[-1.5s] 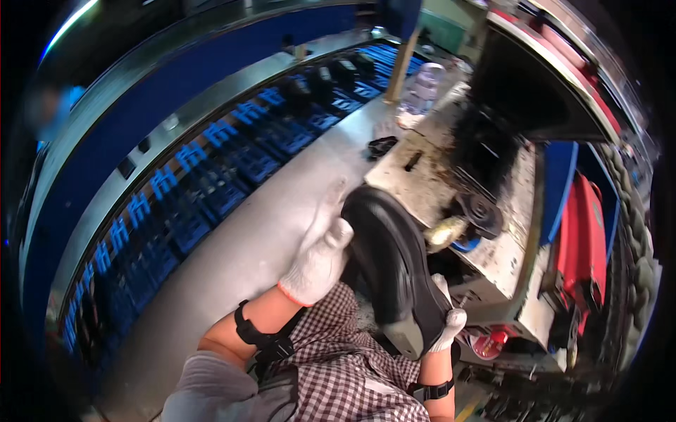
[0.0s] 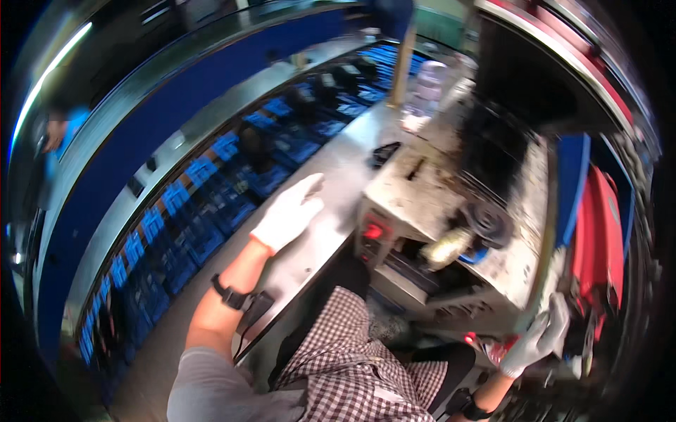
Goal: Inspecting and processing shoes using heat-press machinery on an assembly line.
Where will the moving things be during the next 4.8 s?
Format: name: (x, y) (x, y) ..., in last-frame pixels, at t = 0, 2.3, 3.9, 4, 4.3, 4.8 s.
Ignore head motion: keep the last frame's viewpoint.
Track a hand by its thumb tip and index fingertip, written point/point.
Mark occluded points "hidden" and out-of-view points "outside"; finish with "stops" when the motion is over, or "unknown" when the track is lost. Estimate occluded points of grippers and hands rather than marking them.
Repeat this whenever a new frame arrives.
black slip-on shoe on a last: hidden (197, 306) (284, 267) stops
left hand: (319, 205)/(319, 178) (185, 283)/(171, 267) (267, 280)/(244, 244) (267, 279)/(245, 243) (265, 282)/(247, 246) (261, 281)/(251, 248)
right hand: (550, 313)/(559, 296) (552, 360)/(557, 352) (286, 332)/(288, 278) (286, 332)/(289, 278) (288, 332)/(292, 277) (294, 333)/(294, 280)

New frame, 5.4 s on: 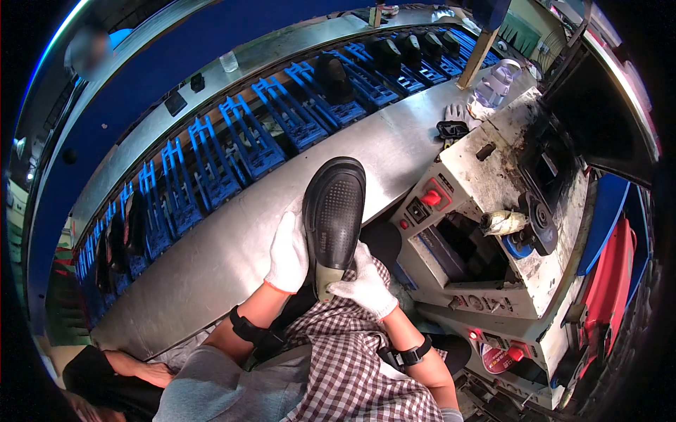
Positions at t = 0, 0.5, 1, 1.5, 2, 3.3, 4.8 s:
left hand: (290, 209)/(311, 190) (289, 208)/(302, 189) (309, 227)/(301, 202) (304, 225)/(295, 200) (309, 232)/(310, 209) (301, 217)/(310, 202) (298, 209)/(294, 188)
right hand: (327, 289)/(341, 234) (328, 266)/(348, 225) (345, 249)/(344, 235) (347, 254)/(344, 236) (323, 275)/(350, 227) (320, 301)/(353, 238) (320, 301)/(354, 237)

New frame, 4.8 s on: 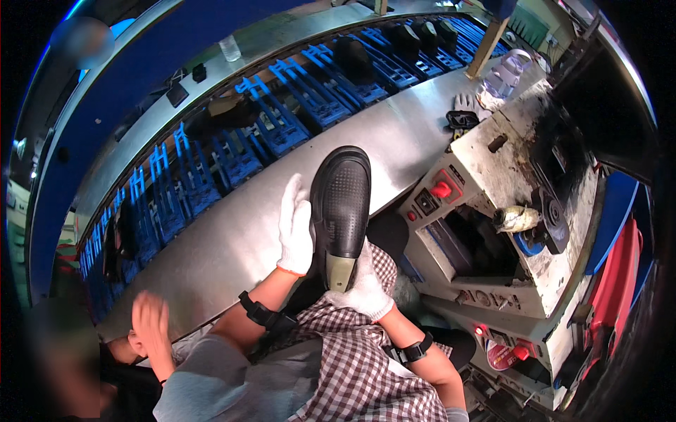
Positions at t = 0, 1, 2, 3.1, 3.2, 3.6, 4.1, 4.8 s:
black slip-on shoe on a last: (341, 215) (337, 210) (334, 219) (328, 221) (325, 218) (328, 215) (336, 219) (336, 221)
left hand: (303, 200)/(299, 179) (312, 166)/(277, 138) (313, 177)/(317, 166) (299, 182)/(306, 166) (291, 181)/(302, 160) (297, 190)/(305, 157) (328, 182)/(313, 164) (325, 182)/(318, 172)
right hand: (325, 295)/(360, 229) (326, 291)/(358, 223) (331, 294)/(354, 228) (331, 295)/(352, 226) (332, 295)/(351, 225) (334, 294)/(354, 224) (346, 293)/(362, 239) (353, 281)/(363, 236)

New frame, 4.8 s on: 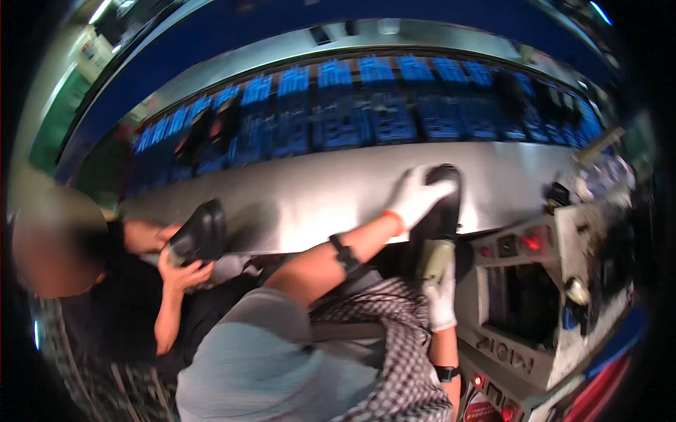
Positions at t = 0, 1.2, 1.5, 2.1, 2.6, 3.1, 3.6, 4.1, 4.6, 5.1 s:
black slip-on shoe on a last: (435, 222) (621, 267) (622, 268) hidden hidden hidden hidden hidden hidden hidden
black slip-on shoe on a last: hidden hidden hidden hidden hidden hidden hidden hidden (584, 352) (476, 230)
press locking lever with taped handle: (579, 292) (579, 292) (579, 292) (579, 292) (575, 332) (579, 337) stops
right hand: (421, 281)/(446, 247) (616, 254)/(622, 269) (617, 251)/(624, 268) (541, 319)/(539, 304) (571, 358)/(578, 332) unknown

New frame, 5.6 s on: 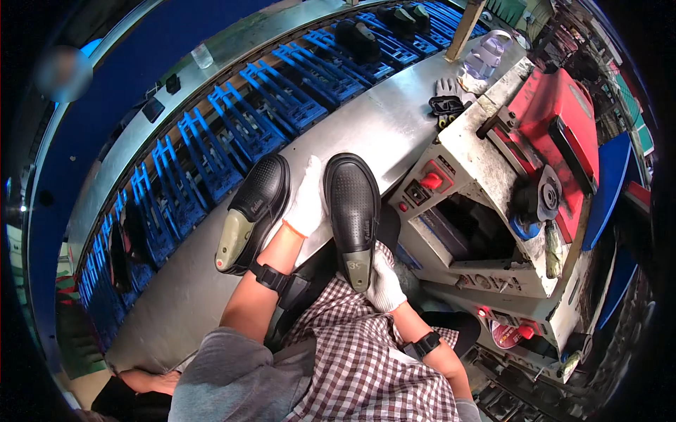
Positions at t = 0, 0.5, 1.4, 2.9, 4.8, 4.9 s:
black slip-on shoe on a last: (353, 216) (351, 217) (339, 218) (317, 59) stops
black slip-on shoe on a last: (254, 211) (254, 211) (254, 211) (260, 218) (333, 214) (334, 215)
left hand: (310, 156)/(343, 158) (302, 156)/(343, 156) (350, 241)/(315, 205) (263, 236)/(240, 191) (353, 264)/(306, 220) (353, 265)/(306, 221)
right hand: (378, 250)/(359, 240) (378, 250)/(361, 244) (376, 252)/(365, 238) (382, 257)/(370, 245) (343, 256)/(353, 217) unknown

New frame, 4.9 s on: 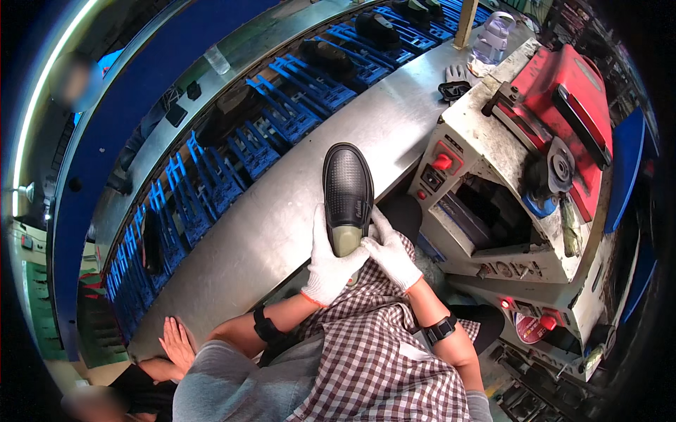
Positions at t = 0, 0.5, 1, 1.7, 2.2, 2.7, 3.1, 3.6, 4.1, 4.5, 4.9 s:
black slip-on shoe on a last: (348, 198) (349, 199) (346, 203) (347, 204) (344, 202) (305, 208) (312, 223) (288, 246) (288, 250) (337, 248) (610, 291)
left hand: (368, 248)/(323, 207) (369, 251)/(324, 209) (362, 259)/(318, 215) (361, 260)/(317, 214) (361, 256)/(312, 214) (323, 273)/(266, 226) (263, 239)/(242, 204) (250, 230)/(253, 206) (248, 228)/(256, 211) (278, 170)/(326, 171) (587, 106)/(582, 111)

